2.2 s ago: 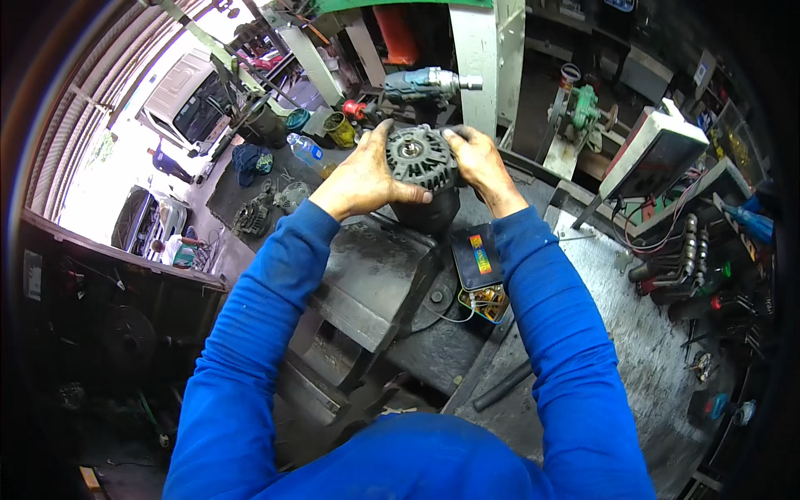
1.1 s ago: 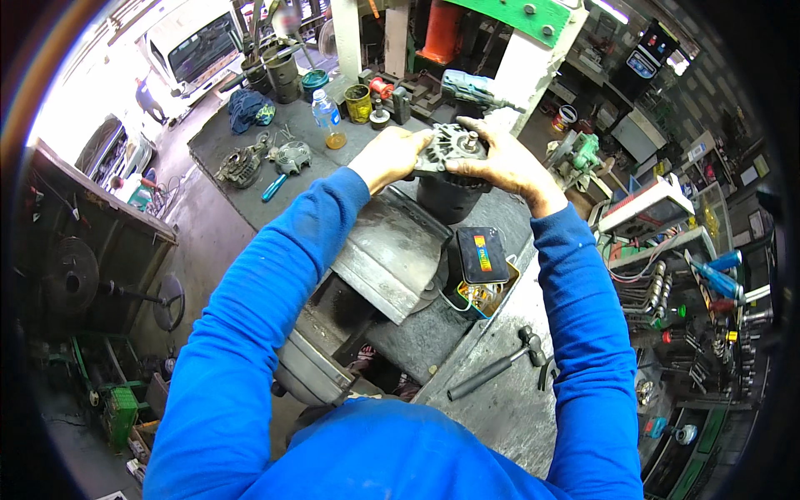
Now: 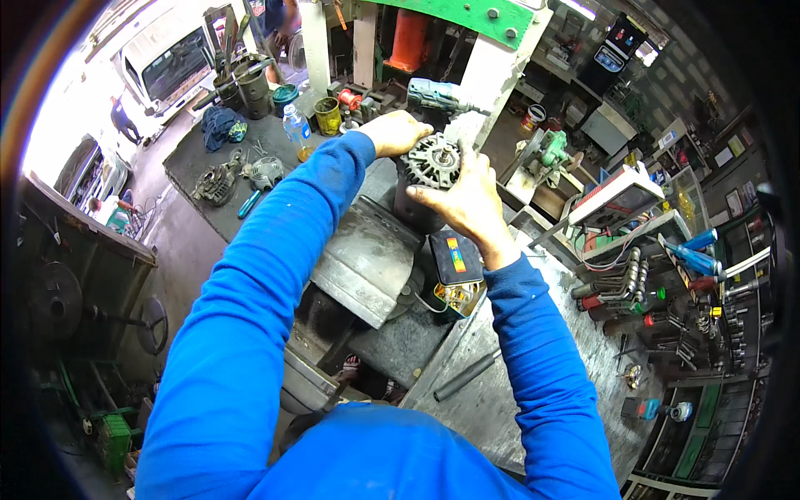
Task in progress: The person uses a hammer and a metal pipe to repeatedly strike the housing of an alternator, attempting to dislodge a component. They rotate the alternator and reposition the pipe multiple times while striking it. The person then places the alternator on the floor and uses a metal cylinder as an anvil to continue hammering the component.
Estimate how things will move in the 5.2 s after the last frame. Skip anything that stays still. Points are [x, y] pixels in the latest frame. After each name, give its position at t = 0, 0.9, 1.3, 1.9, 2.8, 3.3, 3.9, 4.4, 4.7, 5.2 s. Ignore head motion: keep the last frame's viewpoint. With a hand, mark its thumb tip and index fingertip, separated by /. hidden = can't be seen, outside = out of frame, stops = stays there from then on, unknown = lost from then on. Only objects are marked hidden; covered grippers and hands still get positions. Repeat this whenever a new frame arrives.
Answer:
silver alternator housing: [434, 161] [417, 151] [417, 146] [414, 140] [414, 140] hidden hidden hidden hidden hidden
green bucket of tools: hidden hidden hidden hidden [282, 256] [282, 256] [286, 263] [266, 315] [262, 328] [250, 325]
left hand: [424, 135]/[426, 133] [411, 117]/[393, 125] [409, 104]/[398, 107] [185, 363]/[183, 358] [229, 346]/[238, 350] [250, 267]/[259, 276] [258, 268]/[268, 275] [233, 330]/[243, 331] [227, 342]/[235, 345] [245, 317]/[244, 317]
right hand: [413, 193]/[464, 141] [403, 182]/[447, 128] [398, 182]/[449, 125] [482, 397]/[476, 379] [256, 408]/[267, 399] [316, 288]/[309, 292] [303, 290]/[300, 285] [286, 339]/[283, 338] [284, 355]/[278, 354] [273, 326]/[277, 324]

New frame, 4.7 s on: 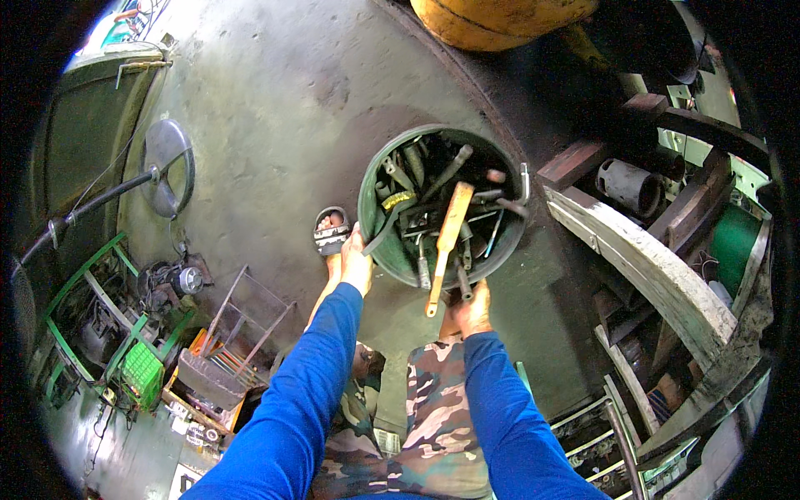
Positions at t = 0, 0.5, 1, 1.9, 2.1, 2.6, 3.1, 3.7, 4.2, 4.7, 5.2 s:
wooden-handled brush: [449, 240] [449, 240] [454, 218] [438, 272] [450, 260] [442, 271] [446, 263] [410, 288] [382, 302] [399, 300] [374, 306]
metal-handled sledgehammer: hidden hidden hidden hidden hidden hidden hidden hidden hidden [459, 221] [485, 283]
left hand: [353, 227]/[363, 226] [444, 207]/[421, 190] [448, 220]/[431, 207] [445, 232]/[445, 239] [467, 241]/[462, 243] [471, 244]/[439, 245] [485, 241]/[446, 247] [441, 258]/[437, 257] [404, 285]/[397, 273] [416, 278]/[403, 249] [391, 282]/[379, 264]
right hand: [479, 270]/[463, 262] [524, 258]/[530, 252] [496, 208]/[506, 204] [451, 270]/[470, 252] [473, 281]/[469, 254] [471, 205]/[468, 203] [474, 195]/[475, 185] [463, 188]/[466, 179] [470, 227]/[473, 220] [500, 267]/[529, 256] [493, 299]/[493, 317]

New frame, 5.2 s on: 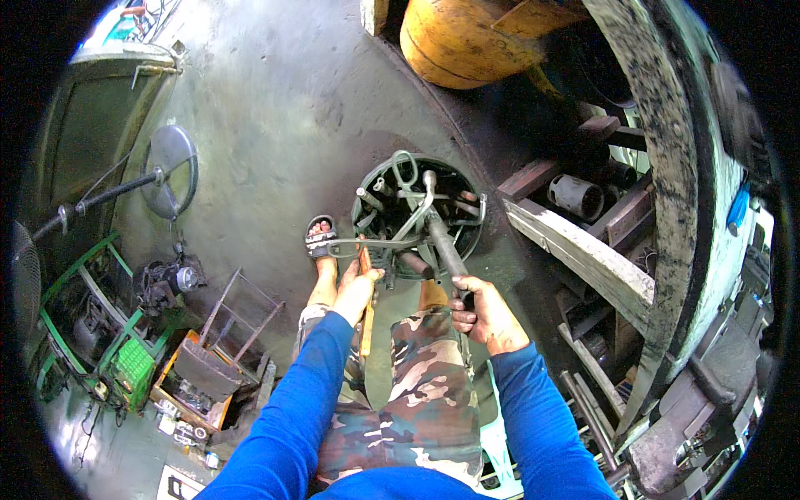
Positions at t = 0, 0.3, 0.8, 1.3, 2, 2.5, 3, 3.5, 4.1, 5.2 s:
green bucket of tools: [418, 215] [418, 215] [418, 215] [418, 215] [418, 215] [418, 215] [412, 222] [406, 225] [556, 128] [580, 195]
wooden-handled brush: [368, 290] [372, 261] [384, 238] [392, 245] [354, 251] [354, 251] [354, 251] [354, 251] hidden hidden
metal-handled sledgehammer: [448, 254] [459, 264] [445, 247] [500, 296] [718, 387] [742, 317] stops
left hand: [380, 272]/[370, 261] [387, 253]/[372, 220] [406, 233]/[408, 226] [404, 235]/[402, 231] [337, 231]/[326, 224] [329, 258]/[338, 266] [347, 268]/[366, 263] [347, 271]/[364, 266] [491, 133]/[505, 142] [360, 346]/[343, 314]
right hand: [457, 278]/[458, 292] [456, 306]/[453, 314] [437, 268]/[443, 270] [468, 339]/[480, 344] [633, 413]/[613, 388] [489, 242]/[493, 240] [445, 160]/[448, 175] [455, 183]/[461, 191] [608, 204]/[621, 194] [503, 465]/[513, 453]

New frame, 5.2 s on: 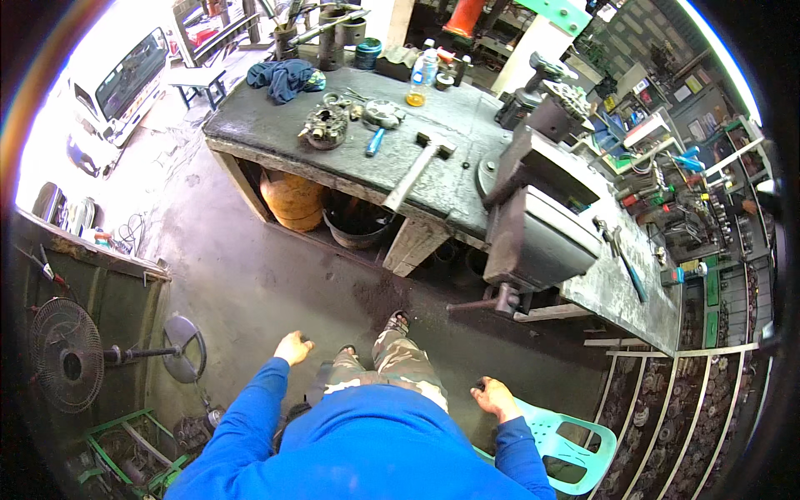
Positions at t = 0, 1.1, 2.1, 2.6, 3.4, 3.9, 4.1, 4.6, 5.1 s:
metal-handled sledgehammer: [419, 167] [399, 162] [635, 224] [602, 295] [610, 294] [649, 199] [657, 140] [598, 49] [608, 56]
black-handled ball-peen hammer: hidden [602, 242] [585, 237] [577, 235] [587, 84] [566, 71] [567, 74] [568, 81] [567, 81]
left hand: [312, 345]/[301, 338] [398, 192]/[377, 188] [628, 260]/[608, 248] [581, 252]/[571, 235] [605, 106]/[595, 90] [575, 81]/[557, 71] [570, 86]/[556, 75] [563, 80]/[555, 74] [560, 77]/[554, 73]
right hand: [471, 391]/[479, 383] [584, 293]/[584, 285] [656, 217]/[644, 214] [603, 298]/[605, 290] [606, 297]/[604, 290] [641, 200]/[641, 195] [648, 141]/[648, 130] [612, 66]/[609, 56] [614, 69]/[606, 51]

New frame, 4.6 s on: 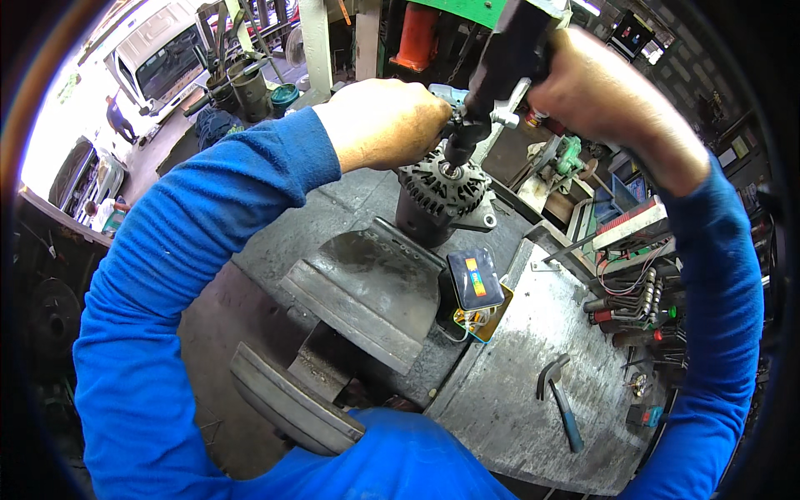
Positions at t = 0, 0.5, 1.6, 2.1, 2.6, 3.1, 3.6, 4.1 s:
metal-handled sledgehammer: [519, 52] [515, 59] [599, 146] [506, 401] [512, 396] [520, 401] stops
black-handled ball-peen hammer: [456, 130] [457, 128] [453, 130] [503, 332] [537, 335] [477, 351] stops
left hand: [428, 131]/[419, 122] [425, 126]/[423, 119] [421, 139]/[417, 125] [492, 362]/[479, 339] [534, 345]/[526, 337] [513, 166]/[504, 131] [409, 137]/[395, 144] [411, 140]/[400, 153]
right hand: [542, 83]/[540, 63] [526, 87]/[514, 48] [582, 169]/[575, 135] [497, 405]/[506, 398] [499, 411]/[520, 395] [519, 344]/[530, 332] [486, 193]/[474, 195] [486, 193]/[476, 190]

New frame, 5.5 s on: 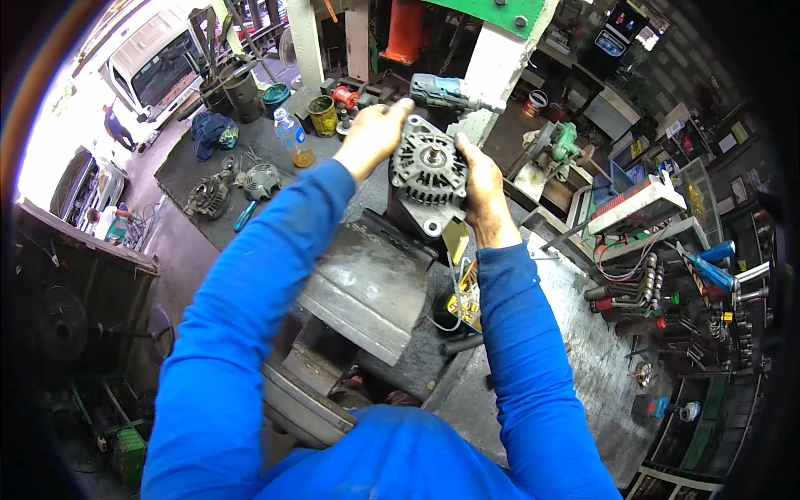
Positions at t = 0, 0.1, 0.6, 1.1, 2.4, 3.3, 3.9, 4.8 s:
metal-handled sledgehammer: [519, 392] [519, 392] [519, 392] hidden [514, 379] [508, 156] [478, 172] [514, 143]
left hand: [407, 105]/[392, 123] [403, 112]/[401, 129] [430, 133]/[437, 135] [434, 129]/[436, 131] [413, 199]/[409, 111] [425, 200]/[400, 120] stops
right hand: [460, 134]/[441, 142] [460, 133]/[442, 143] [496, 153]/[470, 162] [478, 138]/[474, 146] [497, 390]/[524, 374] [500, 202]/[508, 173] [506, 207]/[505, 182] [521, 189]/[527, 174]

